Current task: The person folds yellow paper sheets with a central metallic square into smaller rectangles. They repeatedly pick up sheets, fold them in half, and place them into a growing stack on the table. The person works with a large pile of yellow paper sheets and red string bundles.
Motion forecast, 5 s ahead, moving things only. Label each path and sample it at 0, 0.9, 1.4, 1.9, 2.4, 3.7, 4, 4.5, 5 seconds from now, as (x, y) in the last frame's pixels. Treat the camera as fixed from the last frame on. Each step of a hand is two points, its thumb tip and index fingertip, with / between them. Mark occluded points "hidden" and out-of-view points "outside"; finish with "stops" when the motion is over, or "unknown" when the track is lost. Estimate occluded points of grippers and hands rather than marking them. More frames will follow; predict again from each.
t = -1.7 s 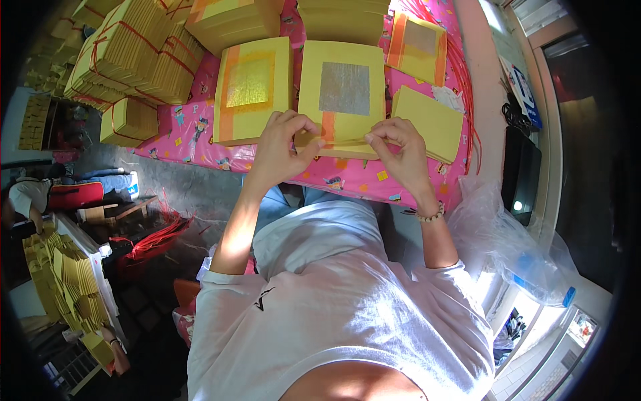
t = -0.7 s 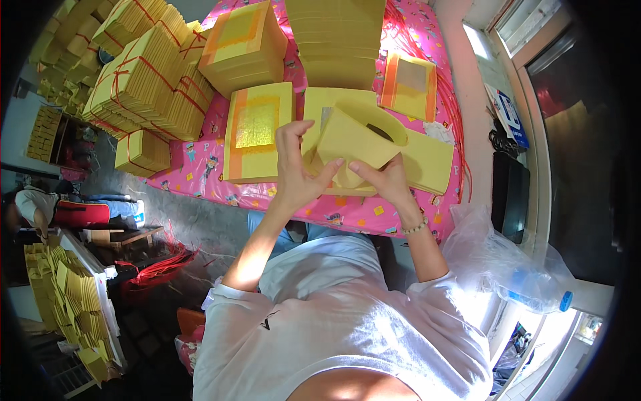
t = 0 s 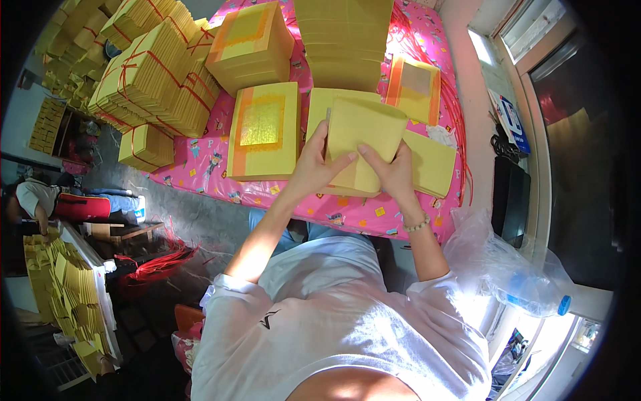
yellow paper sheets with silver square: (365, 142) (364, 146) (375, 151) (371, 157) (372, 159) (359, 165) (357, 164) (358, 163) (357, 156)
left hand: (353, 150)/(348, 121) (360, 132)/(365, 123) (364, 144)/(365, 124) (359, 156)/(358, 128) (360, 155)/(362, 134) (349, 152)/(353, 137) (346, 151)/(350, 136) (345, 151)/(349, 135) (345, 145)/(347, 132)
right hand: (362, 147)/(367, 133) (375, 133)/(370, 128) (380, 147)/(385, 131) (377, 161)/(384, 141) (377, 160)/(386, 140) (388, 148)/(378, 148) (374, 171)/(366, 170) (370, 181)/(362, 178) (366, 197)/(360, 189)

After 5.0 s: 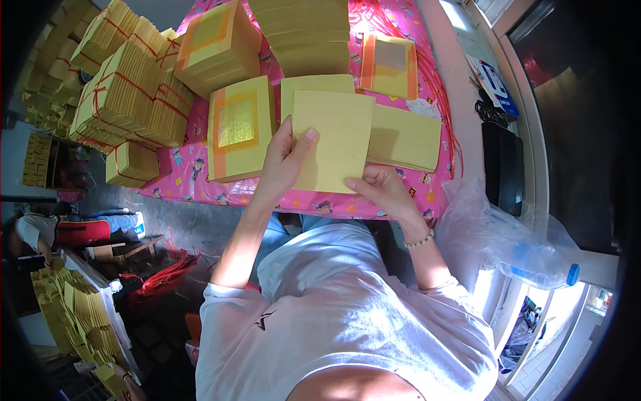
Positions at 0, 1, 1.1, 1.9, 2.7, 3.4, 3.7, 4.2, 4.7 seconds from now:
yellow paper sheets with silver square: (332, 140) (413, 133) (412, 134) (400, 132) stops
yellow paper sheets with silver square: (314, 90) (314, 90) (314, 90) (314, 90) (318, 127) (317, 125) (318, 125) (318, 123) (319, 104)
left hand: (317, 131)/(319, 118) (386, 117)/(383, 97) (385, 118)/(383, 98) (347, 147)/(352, 128) (298, 179)/(295, 163) (299, 178)/(296, 163) (299, 178)/(295, 162) (309, 176)/(303, 155) (294, 145)/(294, 130)
right hand: (349, 181)/(342, 174) (430, 153)/(434, 152) (428, 154)/(433, 153) (414, 155)/(424, 146) (344, 168)/(347, 163) (343, 164)/(348, 162) (343, 162)/(348, 162) (345, 158)/(347, 156) (337, 137)/(364, 94)

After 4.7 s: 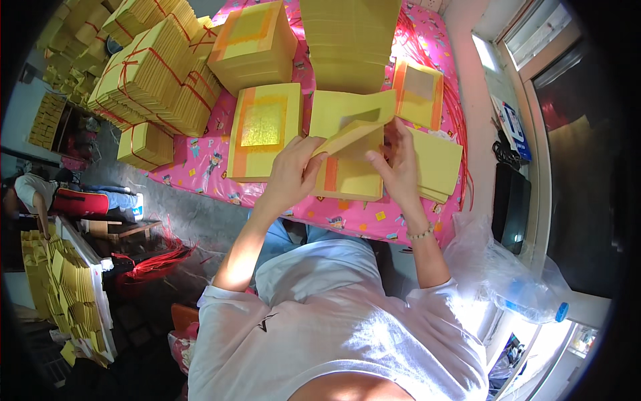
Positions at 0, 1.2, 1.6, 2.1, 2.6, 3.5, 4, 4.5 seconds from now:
yellow paper sheets with silver square: (353, 122) (362, 143) (364, 143) (365, 143) (365, 152) (357, 168) (346, 154) (347, 145)
left hand: (321, 158)/(323, 143) (349, 130)/(355, 123) (352, 128)/(357, 124) (352, 131)/(358, 122) (346, 146)/(346, 126) (339, 153)/(342, 139) (332, 138)/(335, 127) (332, 132)/(334, 122)
right hand: (364, 157)/(394, 120) (365, 142)/(370, 128) (368, 139)/(371, 127) (368, 142)/(371, 126) (364, 160)/(373, 133) (382, 138)/(375, 136) (361, 153)/(358, 158) (357, 156)/(356, 157)

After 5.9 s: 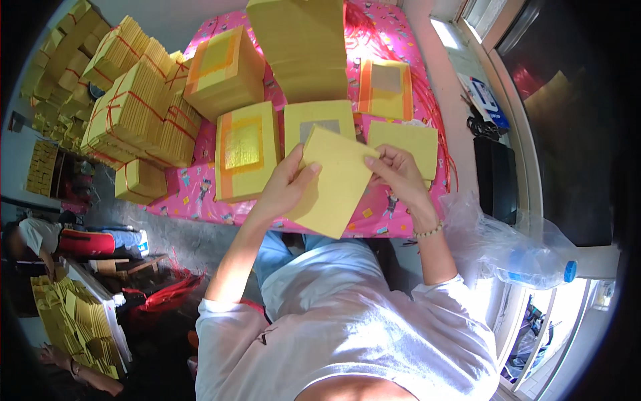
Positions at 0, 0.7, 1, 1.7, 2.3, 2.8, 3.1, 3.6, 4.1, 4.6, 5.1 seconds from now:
yellow paper sheets with silver square: (333, 180) (407, 148) (407, 155) (402, 156) (390, 150) stops
yellow paper sheets with silver square: (317, 122) (317, 122) (317, 122) (317, 122) (317, 122) (317, 122) (302, 156) (306, 154) (304, 149) (307, 135) (317, 142)
left hand: (318, 165)/(319, 152) (380, 129)/(370, 114) (381, 137)/(378, 119) (378, 144)/(380, 128) (303, 178)/(303, 166) (300, 202)/(297, 187) (299, 199)/(297, 191) (298, 196)/(297, 191) (299, 198)/(296, 193) (300, 168)/(305, 152) (306, 167)/(300, 150)
right hand: (366, 160)/(364, 163) (434, 161)/(434, 159) (432, 167)/(436, 166) (388, 171)/(401, 159) (388, 163)/(398, 153) (343, 199)/(340, 180) (340, 195)/(342, 188) (339, 188)/(343, 186) (339, 188)/(344, 187) (342, 156)/(356, 130) (319, 179)/(325, 140)

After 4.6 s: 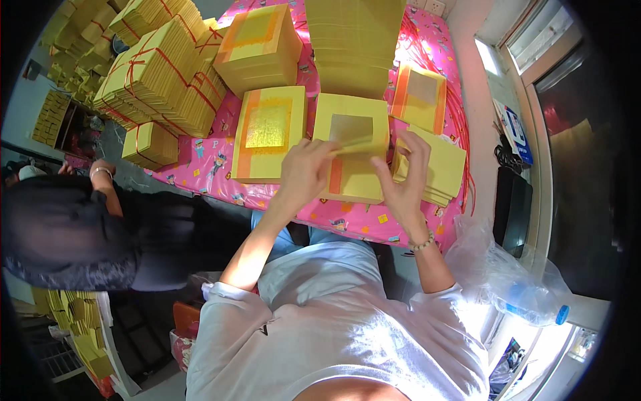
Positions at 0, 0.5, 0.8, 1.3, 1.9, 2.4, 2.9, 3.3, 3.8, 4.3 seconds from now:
yellow paper sheets with silver square: (351, 130) (360, 139) (362, 143) (370, 147) (367, 149) (367, 146) (372, 143) (371, 156) (372, 155) (361, 151)
left hand: (326, 160)/(335, 145) (333, 160)/(329, 142) (341, 159)/(330, 128) (355, 150)/(356, 128) (361, 139)/(362, 128) (360, 129)/(360, 126) (360, 139)/(359, 121) (356, 157)/(351, 131) (358, 154)/(352, 130) (358, 138)/(357, 129)
right hand: (375, 158)/(394, 134) (345, 176)/(357, 137) (351, 171)/(359, 140) (369, 157)/(372, 141) (377, 139)/(374, 130) (381, 132)/(375, 126) (386, 138)/(386, 125) (375, 165)/(389, 135) (375, 164)/(386, 137) (375, 139)/(371, 132)

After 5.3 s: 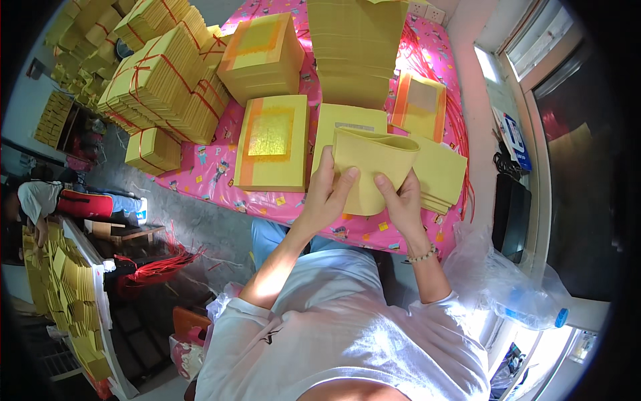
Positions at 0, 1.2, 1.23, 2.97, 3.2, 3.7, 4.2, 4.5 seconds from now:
yellow paper sheets with silver square: (440, 168) (440, 168) (440, 168) (440, 168) (440, 168) (440, 168) (425, 171) (425, 171)
yellow paper sheets with silver square: (371, 168) (351, 190) (350, 189) (351, 153) (362, 175) (348, 193) (339, 181) (343, 184)
left hand: (355, 168)/(348, 150) (342, 175)/(342, 156) (341, 175)/(341, 155) (341, 138)/(340, 128) (353, 159)/(354, 142) (341, 178)/(345, 160) (331, 165)/(333, 151) (334, 167)/(335, 152)
right hand: (377, 176)/(381, 153) (381, 161)/(376, 159) (379, 163)/(374, 161) (371, 183)/(366, 185) (393, 164)/(384, 162) (396, 194)/(405, 179) (415, 193)/(423, 178) (430, 187)/(432, 174)

